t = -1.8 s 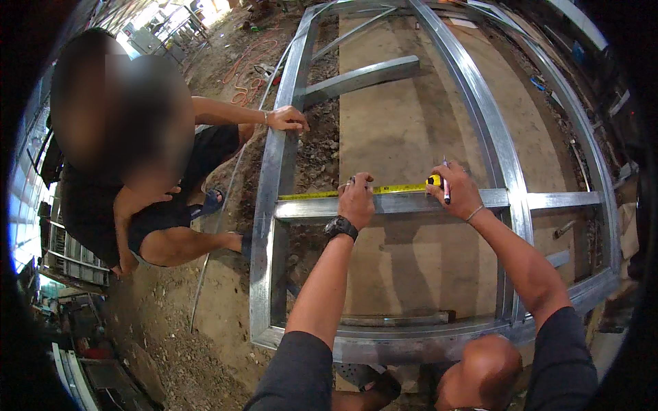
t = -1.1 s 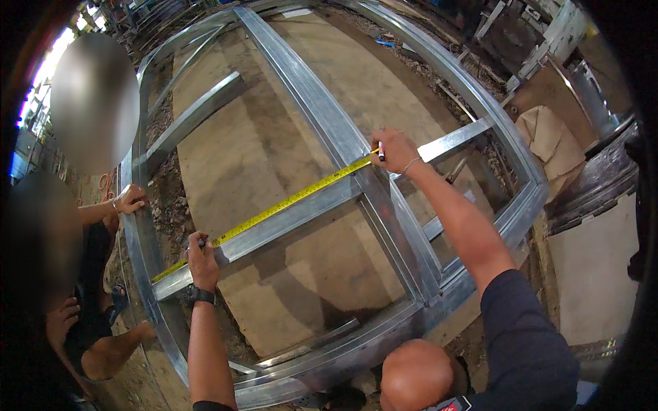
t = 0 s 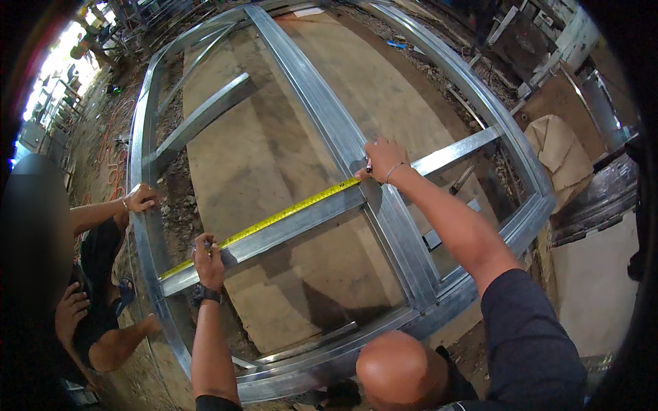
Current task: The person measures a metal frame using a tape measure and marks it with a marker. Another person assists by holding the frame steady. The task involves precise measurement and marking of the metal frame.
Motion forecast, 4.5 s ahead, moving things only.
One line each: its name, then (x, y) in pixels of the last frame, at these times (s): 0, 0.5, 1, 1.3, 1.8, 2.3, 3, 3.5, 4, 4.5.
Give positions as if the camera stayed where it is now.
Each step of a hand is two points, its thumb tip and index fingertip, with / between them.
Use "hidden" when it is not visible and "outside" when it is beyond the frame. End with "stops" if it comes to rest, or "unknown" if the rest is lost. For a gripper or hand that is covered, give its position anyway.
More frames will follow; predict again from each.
yellow tape measure: (363, 176) (368, 175) (371, 169) (370, 173) (364, 175) (364, 176) (365, 175) (368, 174) (378, 174) (377, 168)
white marker with black end: (368, 165) (372, 164) (377, 160) (374, 163) (368, 167) (369, 169) (370, 168) (372, 166) (383, 167) (381, 161)
left hand: (214, 246)/(210, 236) (305, 405)/(296, 356) unknown
right hand: (356, 178)/(372, 159) (362, 178)/(375, 156) (363, 174)/(378, 154) (364, 176)/(375, 152) (359, 178)/(369, 157) (358, 178)/(370, 157) (361, 178)/(372, 157) (362, 177)/(374, 157) (373, 175)/(384, 156) (373, 170)/(383, 153)

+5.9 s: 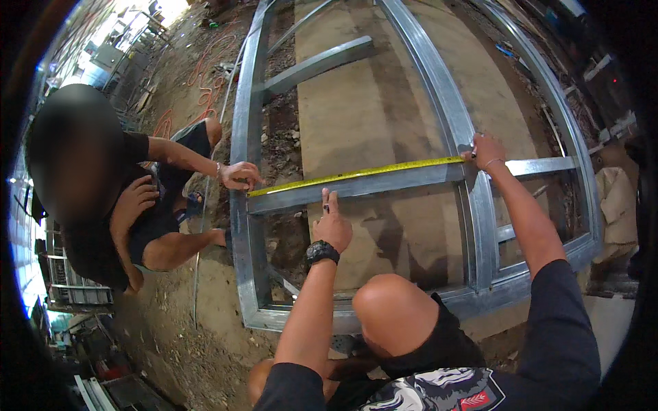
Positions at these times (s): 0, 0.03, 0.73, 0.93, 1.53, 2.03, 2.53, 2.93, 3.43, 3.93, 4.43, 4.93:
left hand: (343, 222)/(332, 190) (344, 223)/(333, 192) (381, 214)/(375, 181) (381, 217)/(375, 182) (385, 217)/(376, 181) (408, 210)/(414, 180) (417, 208)/(416, 176) (417, 210)/(415, 176) (418, 210)/(416, 175) (418, 210)/(417, 175) (430, 207)/(428, 175) (428, 207)/(429, 171)

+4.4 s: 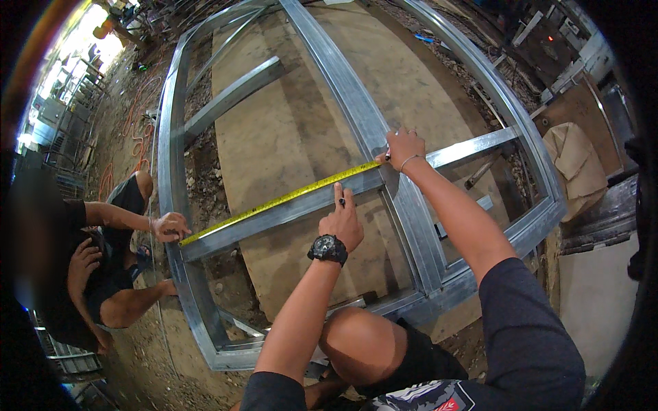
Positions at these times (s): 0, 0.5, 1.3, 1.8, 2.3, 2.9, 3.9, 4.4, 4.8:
yellow tape measure: (382, 159) (381, 159) (383, 160) (380, 160) (380, 160) (386, 159) (398, 151) (402, 151) (397, 154)
white marker with black end: (388, 153) (386, 154) (388, 154) (384, 155) (384, 155) (391, 154) (404, 144) stops
left hand: (353, 223)/(344, 191) (353, 223)/(346, 185) (356, 217)/(346, 183) (368, 217)/(359, 180) (368, 219)/(359, 182) (374, 215)/(370, 183) (276, 328)/(262, 316) stops
right hand: (386, 156)/(392, 142) (380, 160)/(391, 142) (380, 159)/(392, 142) (378, 161)/(390, 143) (377, 162)/(389, 143) (377, 161)/(391, 146) (391, 155)/(405, 140) stops

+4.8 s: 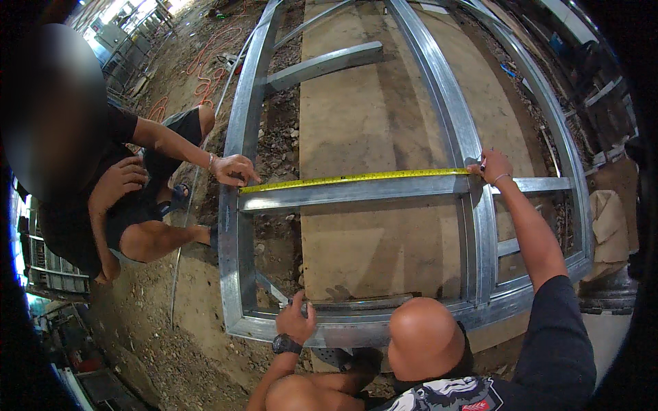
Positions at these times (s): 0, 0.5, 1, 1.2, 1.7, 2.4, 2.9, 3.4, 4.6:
yellow tape measure: (475, 170) (476, 169) (477, 168) (478, 169) (472, 169) (473, 170) (469, 169) (470, 169) (429, 245)
white marker with black end: (483, 164) (484, 164) (486, 162) (486, 163) (480, 164) (481, 165) (476, 165) (477, 165) (450, 234)
left hand: (309, 305)/(301, 291) (311, 304)/(304, 290) (313, 305)/(306, 292) (312, 306)/(305, 293) (309, 310)/(301, 294) (305, 306)/(299, 292) (304, 307)/(302, 294) (359, 307)/(371, 291) (416, 230)/(420, 232)
right hand: (468, 170)/(484, 161) (470, 170)/(485, 160) (471, 168)/(486, 160) (471, 168)/(486, 159) (464, 170)/(482, 163) (466, 169)/(481, 161) (464, 169)/(479, 160) (463, 169)/(479, 161) (426, 234)/(443, 230)

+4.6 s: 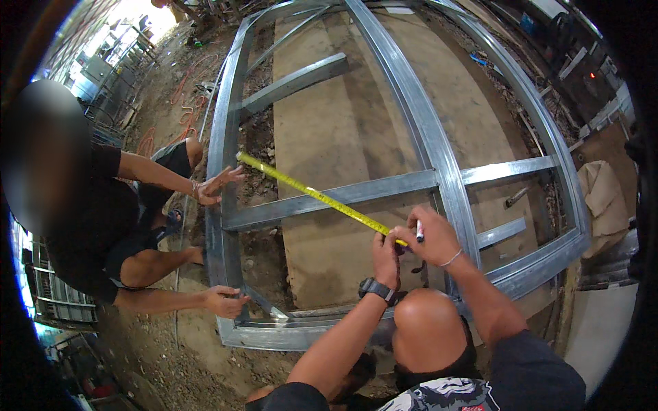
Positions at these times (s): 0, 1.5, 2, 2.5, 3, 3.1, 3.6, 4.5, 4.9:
yellow tape measure: (402, 244) (260, 207) (272, 208) (293, 207) (335, 294) (334, 297) (334, 289) (291, 198) (302, 195)
white marker with black end: (419, 230) (355, 179) (363, 220) (365, 191) (252, 229) (246, 238) (227, 235) (359, 181) (357, 180)
left hand: (389, 230)/(394, 232) (271, 197)/(263, 201) (290, 196)/(288, 193) (301, 210)/(298, 207) (335, 285)/(337, 279) (337, 285)/(339, 280) (334, 289)/(335, 283) (296, 193)/(288, 196) (308, 192)/(301, 192)
right hand: (395, 233)/(413, 227) (349, 182)/(344, 175) (362, 216)/(352, 206) (354, 185)/(344, 178) (259, 237)/(245, 226) (254, 245)/(239, 233) (235, 250)/(222, 231) (357, 184)/(348, 175) (357, 186)/(350, 174)

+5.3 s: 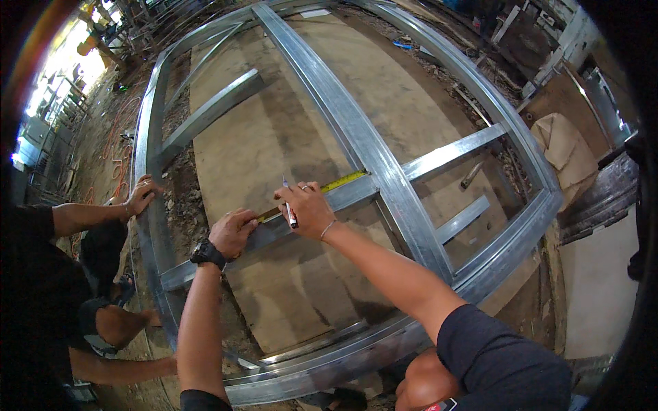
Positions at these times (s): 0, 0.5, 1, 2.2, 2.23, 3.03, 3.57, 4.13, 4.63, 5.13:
yellow tape measure: (250, 227) (236, 243) (233, 244) (238, 247) stops
white marker with black end: (289, 206) (415, 184) (415, 189) (388, 195) (383, 197) (361, 197) (359, 196) (360, 196) (378, 184) (354, 199)
right hand: (285, 209)/(278, 195) (400, 172)/(392, 167) (401, 175)/(393, 170) (361, 189)/(369, 190) (358, 193)/(367, 194) (339, 195)/(348, 197) (338, 195)/(347, 198) (338, 195)/(347, 197) (351, 182)/(358, 184) (331, 199)/(342, 200)

